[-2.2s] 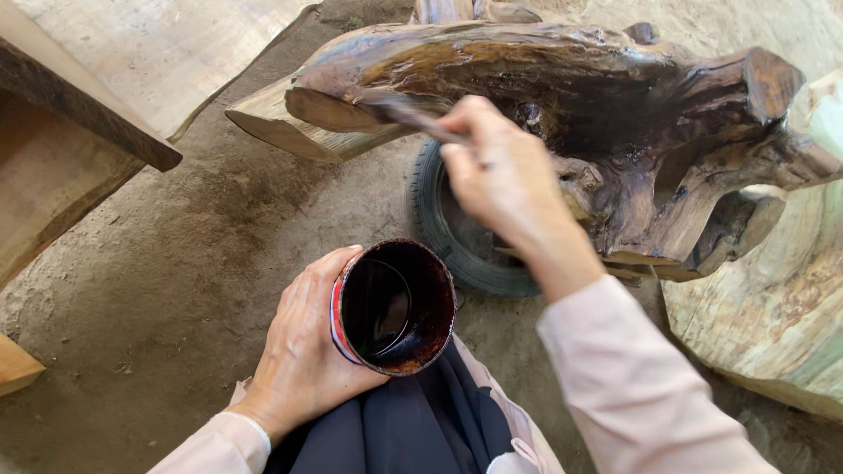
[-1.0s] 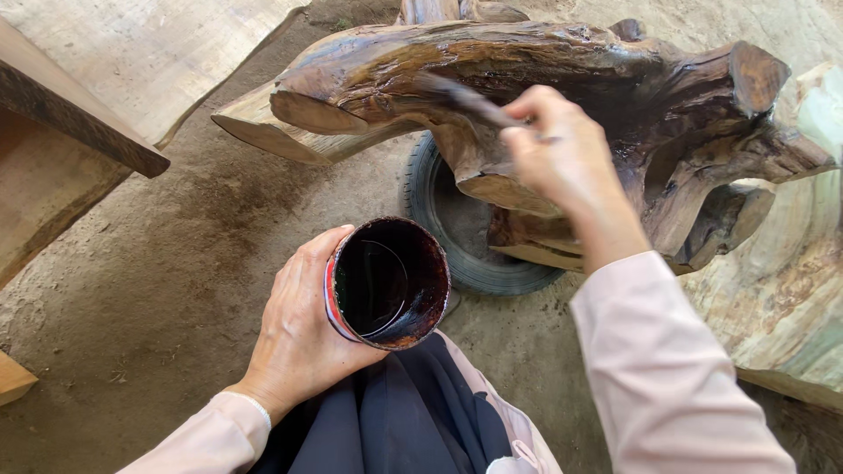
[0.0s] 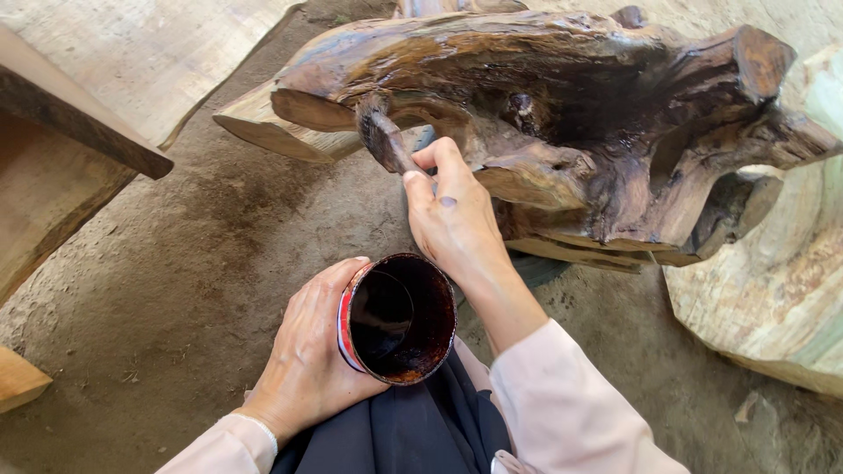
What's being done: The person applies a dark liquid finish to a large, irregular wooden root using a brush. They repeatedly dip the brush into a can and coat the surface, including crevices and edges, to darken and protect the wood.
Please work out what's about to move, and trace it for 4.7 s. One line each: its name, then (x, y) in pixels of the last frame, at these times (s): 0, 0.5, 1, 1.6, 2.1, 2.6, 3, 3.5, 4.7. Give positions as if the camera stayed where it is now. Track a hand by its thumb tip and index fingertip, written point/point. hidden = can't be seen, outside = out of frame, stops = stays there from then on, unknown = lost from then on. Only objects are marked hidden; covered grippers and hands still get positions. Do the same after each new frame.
red and white can of wood stain: (396, 320) (369, 331) (319, 337) (270, 333) (244, 304) (247, 256) (307, 233) (415, 183) (470, 140)
paintbrush with wooden handle: (393, 147) (327, 138) (308, 132) (366, 170) (341, 160) (283, 253) (339, 244) (488, 195) (540, 90)
left hand: (400, 369)/(362, 262) (383, 382)/(322, 274) (344, 386)/(258, 287) (306, 380)/(196, 288) (293, 356)/(165, 268) (286, 308)/(180, 219) (336, 294)/(249, 191) (431, 246)/(375, 139) (485, 203)/(439, 98)
right hand: (420, 178)/(427, 167) (375, 166)/(377, 145) (345, 172)/(348, 151) (377, 202)/(382, 183) (371, 181)/(374, 165) (335, 246)/(329, 229) (370, 253)/(372, 233) (550, 214)/(531, 204) (562, 99)/(560, 89)

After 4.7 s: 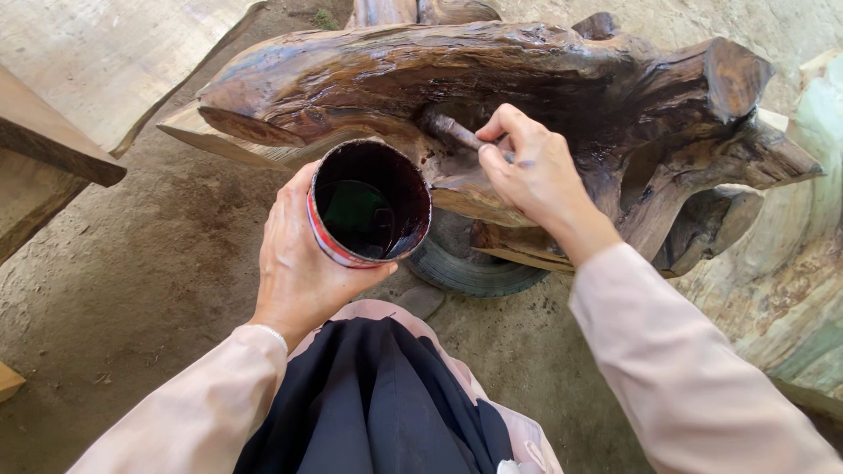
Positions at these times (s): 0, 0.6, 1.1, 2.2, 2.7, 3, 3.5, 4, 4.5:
red and white can of wood stain: (369, 203) (375, 214) (385, 227) (341, 243) (274, 264) (229, 271) (67, 290) (93, 289) (64, 274)
paintbrush with wooden handle: (464, 137) (509, 140) (518, 126) (443, 155) (453, 164) (390, 204) (339, 208) (360, 209) (358, 211)
left hand: (391, 264)/(329, 162) (392, 272)/(332, 170) (405, 284)/(347, 183) (367, 301)/(285, 197) (312, 319)/(210, 219) (270, 326)/(160, 229) (113, 350)/outside (126, 348)/(25, 237) (103, 335)/outside
right hand: (485, 148)/(485, 136) (530, 135)/(528, 134) (539, 126)/(532, 125) (469, 148)/(464, 137) (465, 195)/(478, 185) (375, 233)/(383, 237) (324, 231)/(308, 236) (346, 221)/(334, 223) (334, 225)/(329, 226)

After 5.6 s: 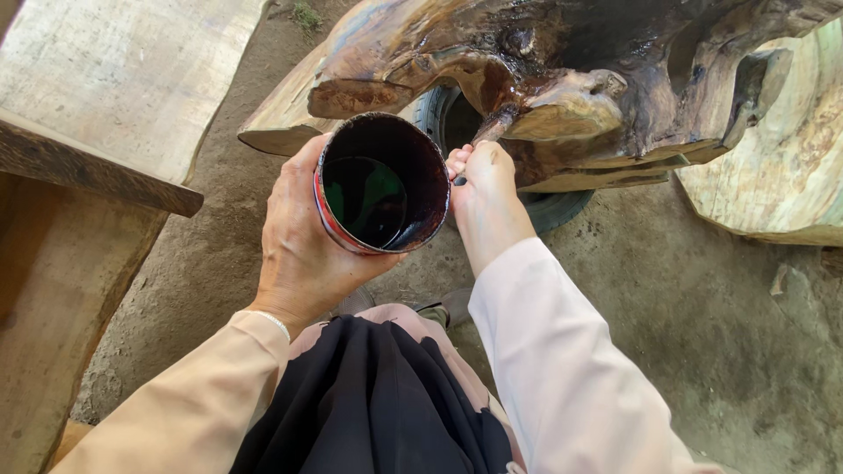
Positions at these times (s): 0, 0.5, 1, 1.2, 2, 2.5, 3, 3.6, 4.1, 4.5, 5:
red and white can of wood stain: (382, 183) (369, 196) (366, 202) (367, 198) (367, 190) (373, 189) (378, 193) (401, 205) (404, 214) (413, 206) (366, 198)
paintbrush with wooden handle: (493, 129) (497, 125) (500, 128) (496, 135) (480, 126) (501, 122) (466, 110) (449, 122) (527, 118) (459, 140) (405, 148)
left hand: (406, 247)/(334, 138) (394, 257)/(319, 151) (392, 262)/(319, 156) (394, 260)/(320, 155) (395, 255)/(323, 147) (397, 251)/(327, 146) (403, 251)/(331, 148) (422, 262)/(357, 161) (422, 269)/(366, 169) (428, 265)/(377, 161) (389, 263)/(323, 153)
right hand: (480, 145)/(475, 148) (479, 131)/(488, 131) (490, 136)/(490, 136) (488, 144)/(487, 145) (467, 132)/(461, 138) (485, 128)/(481, 124) (469, 121)/(457, 134) (464, 151)/(451, 167) (526, 143)/(512, 160) (478, 161)/(469, 180) (431, 187)/(426, 201)

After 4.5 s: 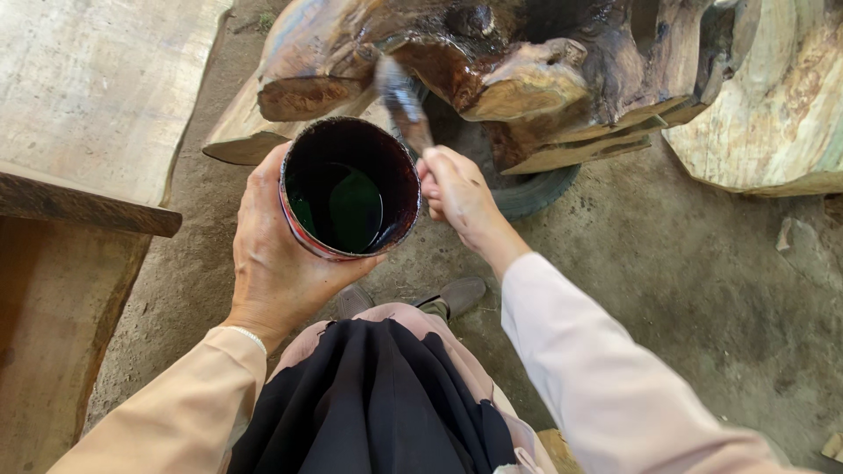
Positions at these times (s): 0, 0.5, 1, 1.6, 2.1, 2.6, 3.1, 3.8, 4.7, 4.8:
red and white can of wood stain: (349, 188) (300, 186) (263, 197) (232, 222) (227, 226) (251, 215) (292, 207) (496, 69) outside outside
paintbrush with wooden handle: (411, 121) (356, 136) (293, 121) (335, 127) (365, 144) (423, 94) (423, 76) (652, 27) outside outside
left hand: (377, 249)/(300, 145) (338, 251)/(244, 144) (309, 263)/(196, 158) (284, 284)/(156, 186) (275, 285)/(150, 192) (298, 273)/(184, 175) (323, 268)/(236, 162) (522, 127)/(458, 17) (623, 33)/outside (631, 33)/outside
right hand: (434, 141)/(427, 161) (389, 173)/(386, 188) (355, 175)/(356, 180) (358, 170)/(356, 189) (373, 171)/(369, 189) (430, 113)/(418, 141) (453, 91)/(450, 115) (681, 26)/(670, 22) outside outside

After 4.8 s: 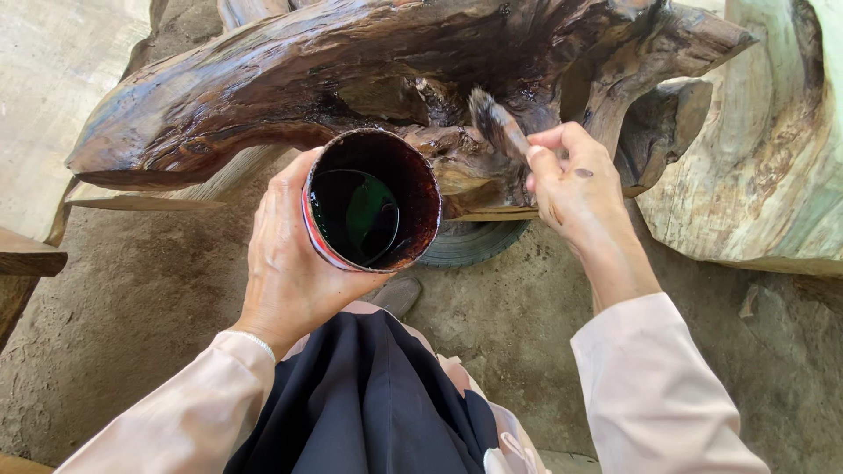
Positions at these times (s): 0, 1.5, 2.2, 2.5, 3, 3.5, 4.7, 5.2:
red and white can of wood stain: (370, 200) (379, 214) (326, 204) (305, 207) (305, 221) (315, 232) (288, 243) (205, 248)
paintbrush with wooden handle: (508, 133) (417, 231) (486, 183) (503, 191) (477, 174) (478, 172) (462, 157) (367, 250)
left hand: (399, 256)/(327, 150) (399, 271)/(341, 159) (354, 268)/(284, 160) (337, 274)/(257, 169) (334, 284)/(260, 181) (341, 293)/(268, 188) (315, 300)/(237, 201) (242, 318)/(150, 196)
right hand: (530, 159)/(525, 156) (439, 244)/(431, 215) (528, 204)/(525, 201) (529, 204)/(532, 194) (509, 189)/(511, 185) (516, 191)/(515, 193) (505, 162)/(508, 160) (393, 290)/(389, 277)

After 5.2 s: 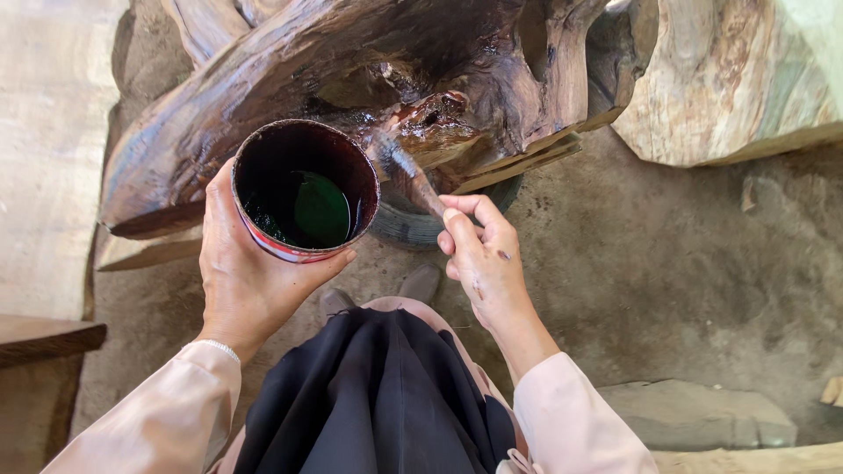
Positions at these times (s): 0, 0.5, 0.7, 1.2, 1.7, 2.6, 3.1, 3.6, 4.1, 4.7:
red and white can of wood stain: (306, 191) (299, 228) (309, 233) (342, 239) (411, 255) (467, 220) (461, 200) (447, 188) (441, 190) (429, 192)
paintbrush with wooden handle: (420, 186) (471, 188) (420, 215) (471, 194) (492, 197) (494, 178) (480, 165) (514, 159) (515, 149) (504, 131)
left hand: (347, 251)/(255, 150) (329, 290)/(250, 183) (336, 294)/(267, 189) (361, 299)/(308, 195) (422, 304)/(386, 210) (476, 266)/(451, 179) (466, 249)/(441, 158) (454, 240)/(421, 145) (455, 237)/(415, 152) (443, 237)/(402, 152)
right hand: (455, 213)/(445, 206) (484, 212)/(480, 207) (451, 243)/(444, 235) (488, 215)/(482, 211) (505, 207)/(501, 206) (507, 189)/(502, 187) (496, 183)/(494, 180) (523, 171)/(523, 172) (521, 152)/(532, 158) (528, 137)/(527, 138)

